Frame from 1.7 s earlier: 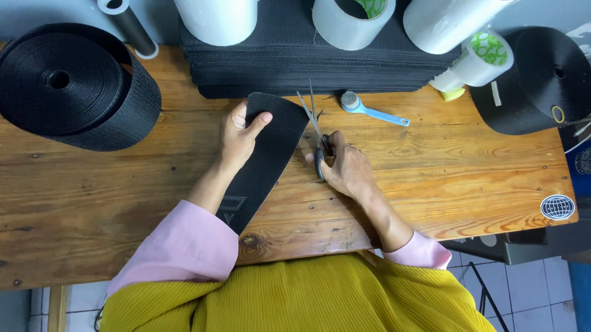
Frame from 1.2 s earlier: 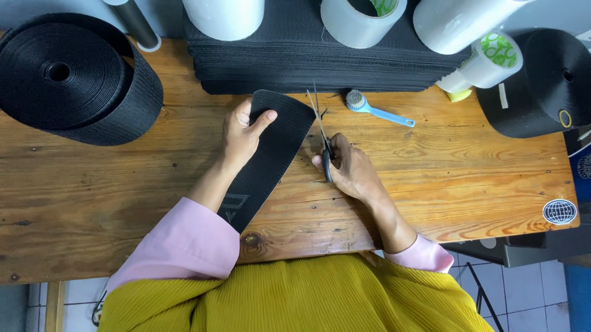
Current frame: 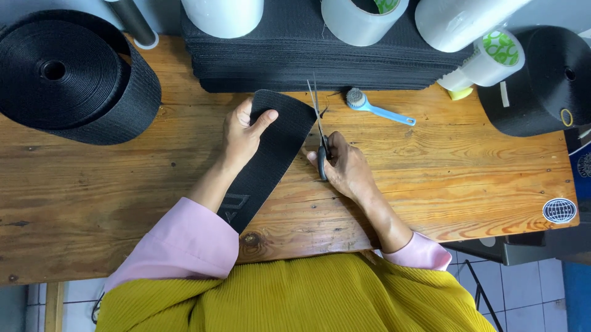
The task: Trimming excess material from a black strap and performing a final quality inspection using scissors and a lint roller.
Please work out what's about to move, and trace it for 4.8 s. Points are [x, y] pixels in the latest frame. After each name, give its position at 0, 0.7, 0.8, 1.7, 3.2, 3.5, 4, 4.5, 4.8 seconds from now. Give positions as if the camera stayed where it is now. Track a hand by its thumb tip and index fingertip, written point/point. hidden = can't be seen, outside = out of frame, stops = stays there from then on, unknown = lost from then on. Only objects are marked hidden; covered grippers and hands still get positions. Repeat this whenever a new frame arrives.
black-handled scissors: [321, 135] [321, 134] [321, 134] [323, 134] [331, 137] [331, 136] [332, 137] [333, 140] [358, 130]
left hand: [275, 108]/[275, 102] [278, 108]/[276, 104] [278, 108]/[276, 104] [276, 110]/[274, 104] [273, 116]/[271, 113] [274, 116]/[272, 112] [281, 115]/[277, 114] stops
right hand: [311, 156]/[326, 153] [309, 155]/[326, 155] [309, 155]/[326, 155] [311, 155]/[328, 154] [326, 159]/[341, 155] [329, 160]/[340, 154] [330, 159]/[342, 156] [332, 161]/[343, 156] [356, 153]/[365, 146]

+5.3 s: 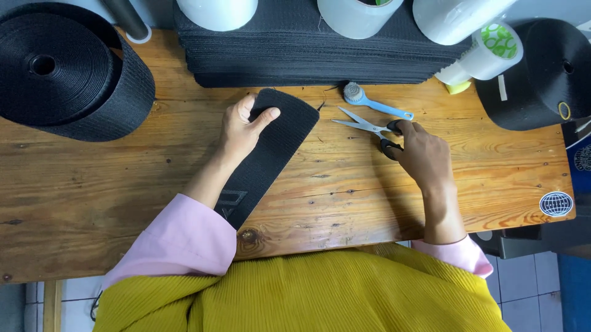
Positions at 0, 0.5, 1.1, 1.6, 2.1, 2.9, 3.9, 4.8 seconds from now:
black strap with logo: [231, 200] [232, 201] [230, 202] [229, 201] [230, 202] [240, 198] [327, 159] [323, 144]
black-handled scissors: [377, 130] [376, 133] [387, 141] stops
left hand: [278, 109]/[274, 108] [278, 107]/[274, 106] [279, 105]/[273, 103] [278, 105]/[273, 103] [281, 109]/[272, 105] [295, 139]/[279, 102] [221, 161]/[220, 133] [206, 138]/[202, 118]
right hand: [389, 152]/[398, 132] [396, 151]/[397, 138] [316, 129]/[313, 99] [315, 137]/[314, 104] [335, 117]/[328, 95] [326, 116]/[324, 117] [441, 153]/[435, 157] [434, 146]/[429, 150]

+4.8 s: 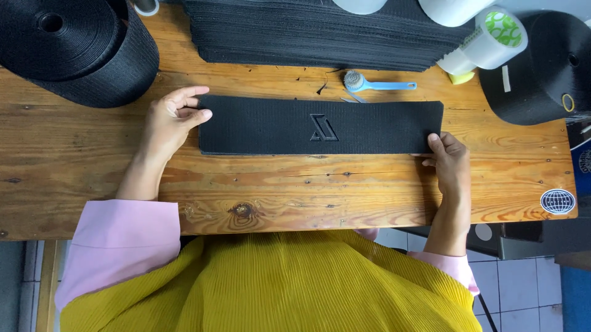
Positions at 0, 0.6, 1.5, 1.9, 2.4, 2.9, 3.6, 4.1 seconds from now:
black strap with logo: [322, 127] [325, 126] [341, 115] [341, 117] [315, 142] [313, 131] [297, 139] [295, 138]
left hand: [207, 113]/[204, 92] [208, 112]/[203, 91] [217, 101]/[204, 94] [217, 107]/[222, 96] [194, 128]/[201, 108] [195, 116]/[204, 95] [177, 128]/[181, 100] [175, 130]/[176, 103]
right hand: [434, 136]/[428, 140] [437, 135]/[432, 138] [459, 130]/[454, 138] [458, 132]/[453, 143] [423, 151]/[420, 159] [421, 140]/[424, 153] [403, 153]/[409, 164] [399, 152]/[409, 157]

